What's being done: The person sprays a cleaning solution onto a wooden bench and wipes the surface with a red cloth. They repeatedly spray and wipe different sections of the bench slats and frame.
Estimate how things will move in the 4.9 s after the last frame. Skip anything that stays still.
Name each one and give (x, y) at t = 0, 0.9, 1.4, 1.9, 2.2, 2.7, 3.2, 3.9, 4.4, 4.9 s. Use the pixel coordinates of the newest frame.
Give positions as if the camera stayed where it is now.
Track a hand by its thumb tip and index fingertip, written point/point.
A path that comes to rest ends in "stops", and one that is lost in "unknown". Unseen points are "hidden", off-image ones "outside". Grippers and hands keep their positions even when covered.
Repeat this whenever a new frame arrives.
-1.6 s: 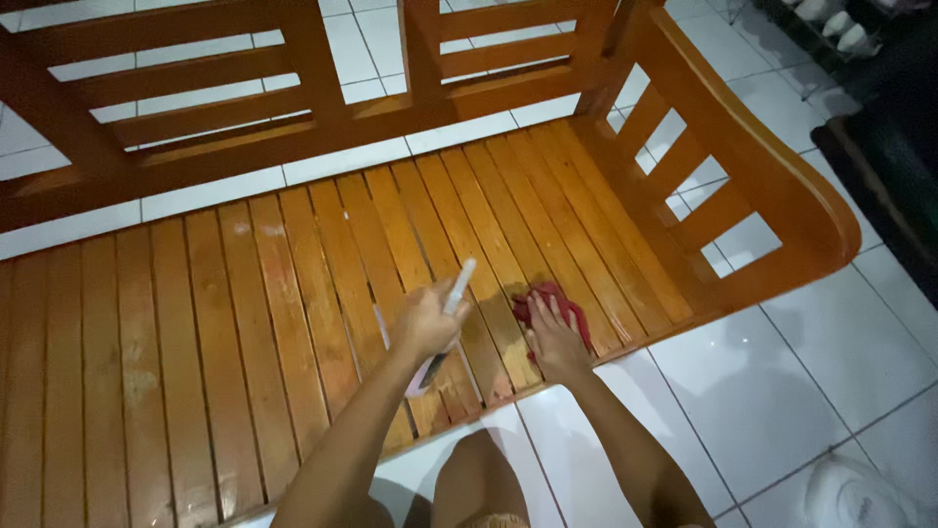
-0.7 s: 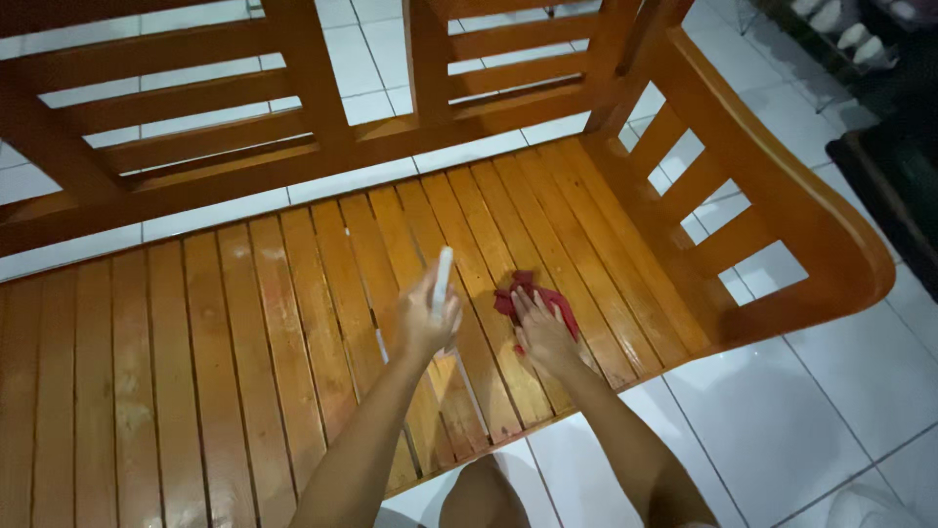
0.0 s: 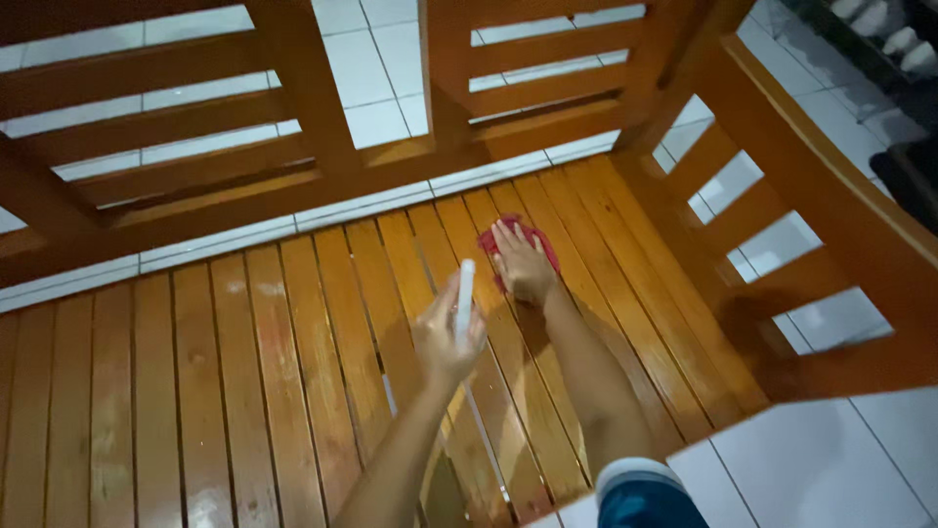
spray bottle with white trigger head: (462, 320) (467, 324) (464, 365) (463, 428) (418, 501) (415, 474) (411, 380) (405, 355) (429, 319) (438, 290)
red cloth: (517, 249) (528, 288) (562, 392) (565, 355) (557, 341) (564, 414) (530, 371) (503, 300) (499, 272) (491, 208)
left hand: (474, 316)/(458, 271) (481, 318)/(468, 272) (480, 360)/(463, 313) (480, 414)/(480, 369) (493, 469)/(491, 455) (464, 422)/(450, 406) (425, 356)/(422, 319) (419, 346)/(407, 301) (439, 313)/(430, 271) (448, 278)/(436, 239)
right hand: (497, 258)/(497, 228) (507, 314)/(508, 274) (542, 423)/(542, 376) (543, 361)/(551, 325) (538, 348)/(546, 315) (546, 436)/(548, 391) (508, 386)/(504, 345) (475, 308)/(487, 272) (475, 289)/(475, 256) (469, 211)/(476, 186)

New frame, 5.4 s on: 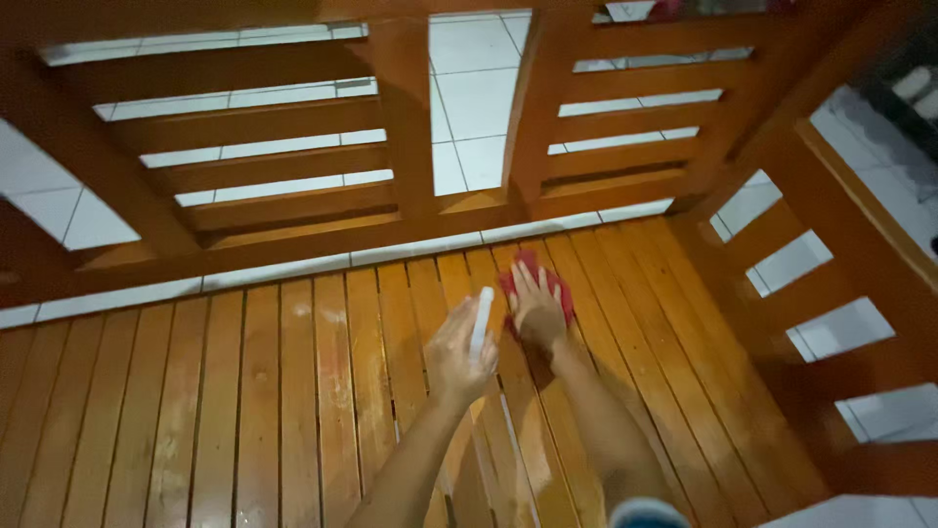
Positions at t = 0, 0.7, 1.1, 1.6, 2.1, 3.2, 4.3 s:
spray bottle with white trigger head: (476, 340) (464, 351) (460, 420) (460, 478) outside (424, 412) (443, 369)
red cloth: (536, 289) (542, 303) (564, 408) (557, 457) (568, 436) (521, 369) (507, 288)
left hand: (488, 331)/(477, 291) (478, 347)/(467, 305) (476, 413)/(467, 366) (485, 465)/(478, 414) outside (448, 381)/(447, 357) (456, 367)/(449, 319)
right hand: (513, 298)/(519, 268) (520, 316)/(530, 285) (536, 421)/(549, 383) (537, 473)/(539, 429) (547, 442)/(552, 408) (492, 379)/(501, 343) (488, 301)/(483, 271)

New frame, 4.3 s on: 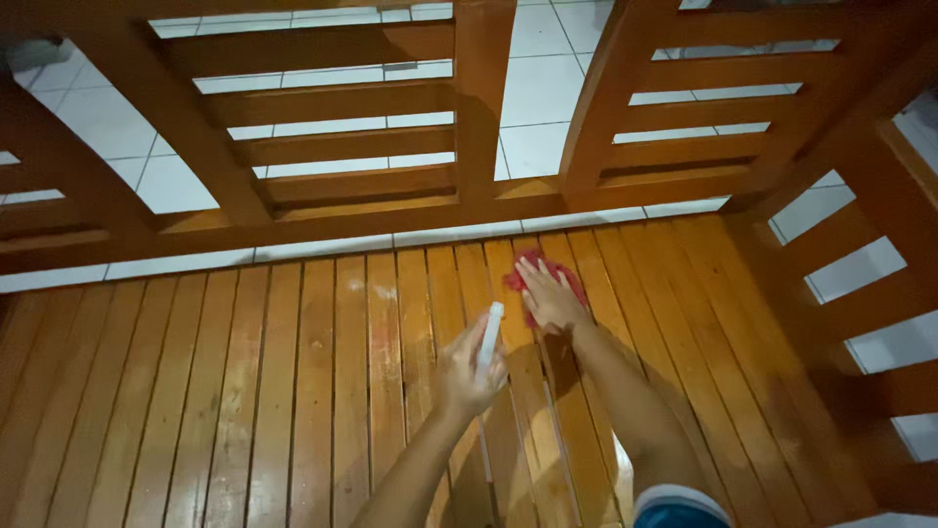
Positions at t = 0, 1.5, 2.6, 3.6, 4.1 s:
spray bottle with white trigger head: (484, 361) (479, 367) (472, 437) outside outside
red cloth: (545, 283) (543, 306) (555, 368) (580, 424) (582, 464)
left hand: (496, 359)/(490, 312) (495, 360)/(485, 320) (488, 439)/(490, 382) outside (494, 497)/(482, 484)
right hand: (525, 296)/(521, 266) (519, 322)/(529, 290) (527, 383)/(540, 347) (558, 428)/(567, 392) (558, 474)/(563, 435)

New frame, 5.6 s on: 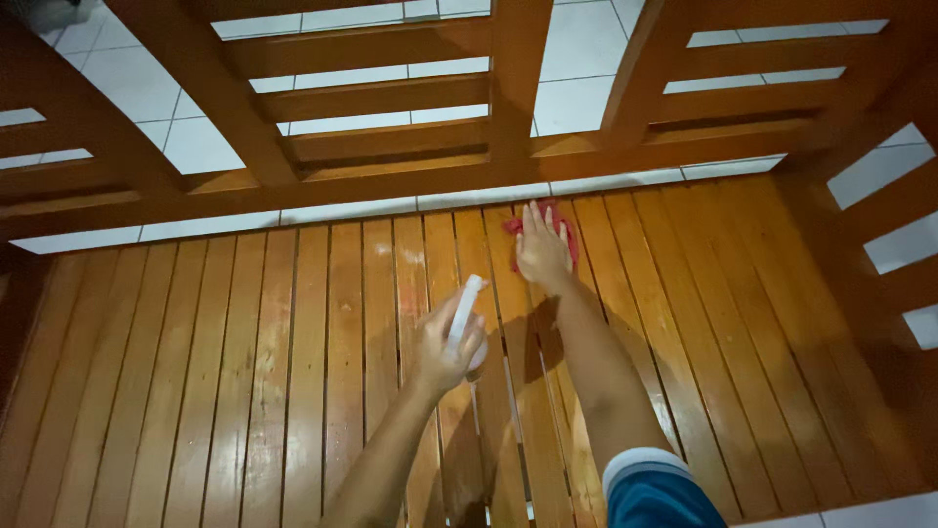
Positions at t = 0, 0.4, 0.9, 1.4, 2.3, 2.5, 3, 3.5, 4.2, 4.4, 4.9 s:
spray bottle with white trigger head: (460, 330) (472, 320) (481, 330) (472, 340) (475, 402) (474, 382) (469, 397) (474, 419) (440, 461) (445, 496) outside
red cloth: (542, 236) (549, 232) (582, 212) (554, 326) (552, 399) (541, 339) (552, 431) (554, 368) (558, 348) (561, 348) (584, 375)
left hand: (481, 318)/(479, 283) (492, 311)/(477, 274) (501, 320)/(498, 283) (489, 322)/(477, 288) (493, 389)/(484, 344) (492, 383)/(482, 339) (485, 390)/(480, 350) (515, 392)/(495, 332) (486, 394)/(469, 396) (492, 452)/(481, 441) outside/(490, 517)
right hand: (519, 235)/(528, 206) (521, 241)/(532, 207) (558, 205)/(577, 184) (543, 348)/(537, 308) (537, 426)/(530, 381) (540, 373)/(532, 323) (529, 459)/(533, 407) (533, 377)/(538, 338) (543, 351)/(545, 317) (549, 351)/(550, 321) (577, 371)/(580, 345)

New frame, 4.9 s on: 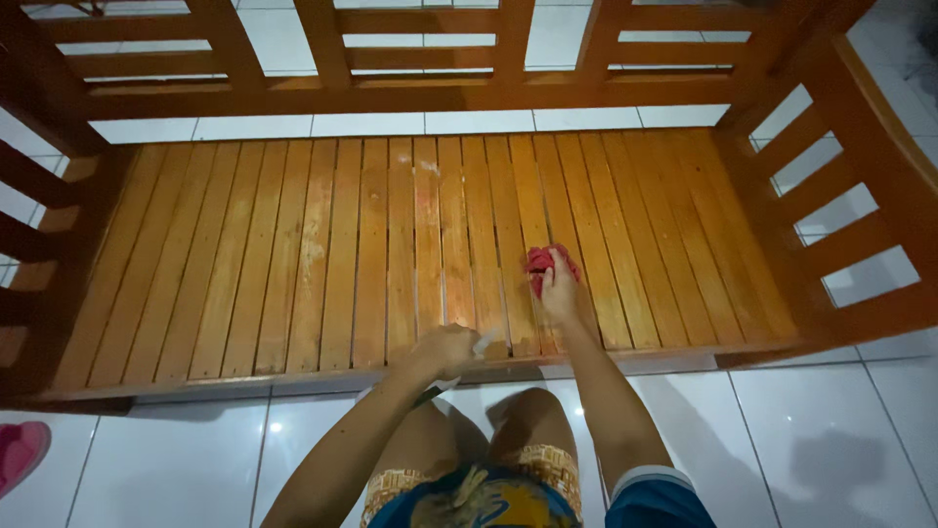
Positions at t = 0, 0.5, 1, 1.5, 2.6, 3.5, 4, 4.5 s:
spray bottle with white trigger head: (437, 375) (444, 318) (440, 284) (439, 244) (457, 203) (464, 207) (464, 214) (460, 214)
red cloth: (553, 270) (529, 302) (519, 266) (520, 265) (513, 196) (516, 177) (523, 208) (511, 178)
left hand: (481, 361)/(470, 349) (471, 292)/(467, 275) (458, 272)/(451, 246) (452, 231)/(434, 208) (471, 190)/(454, 163) (472, 208)/(477, 168) (468, 215)/(470, 163) (469, 219)/(474, 177)
right hand: (548, 265)/(551, 247) (506, 313)/(516, 280) (499, 272)/(506, 243) (501, 274)/(505, 240) (494, 201)/(501, 176) (502, 179)/(507, 157) (505, 220)/(512, 192) (493, 180)/(502, 157)

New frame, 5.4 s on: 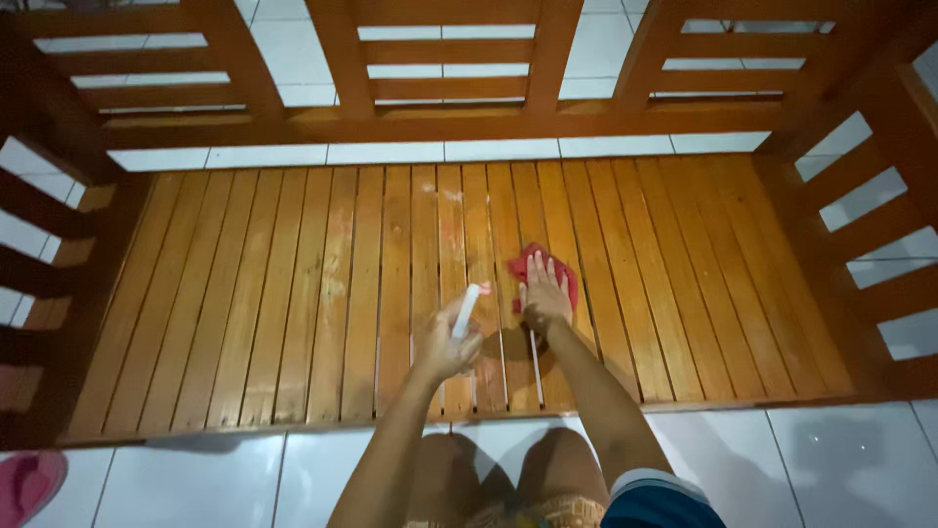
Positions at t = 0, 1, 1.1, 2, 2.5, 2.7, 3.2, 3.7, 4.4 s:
spray bottle with white trigger head: (460, 329) (440, 334) (439, 329) (457, 276) (456, 269) (454, 270) (452, 272) (458, 279) (460, 336)
red cloth: (544, 279) (537, 312) (532, 332) (512, 249) (506, 215) (503, 192) (501, 202) (515, 256) (515, 305)
left hand: (475, 334)/(486, 289) (455, 327)/(455, 284) (455, 325)/(452, 281) (468, 274)/(469, 233) (469, 266)/(467, 223) (465, 265)/(466, 222) (463, 271)/(462, 231) (473, 276)/(472, 241) (477, 331)/(473, 294)
right hand: (521, 286)/(533, 256) (524, 314)/(523, 282) (511, 349)/(519, 310) (490, 265)/(499, 231) (488, 223)/(494, 196) (483, 198)/(492, 172) (482, 211)/(490, 184) (493, 276)/(503, 242) (496, 320)/(500, 285)

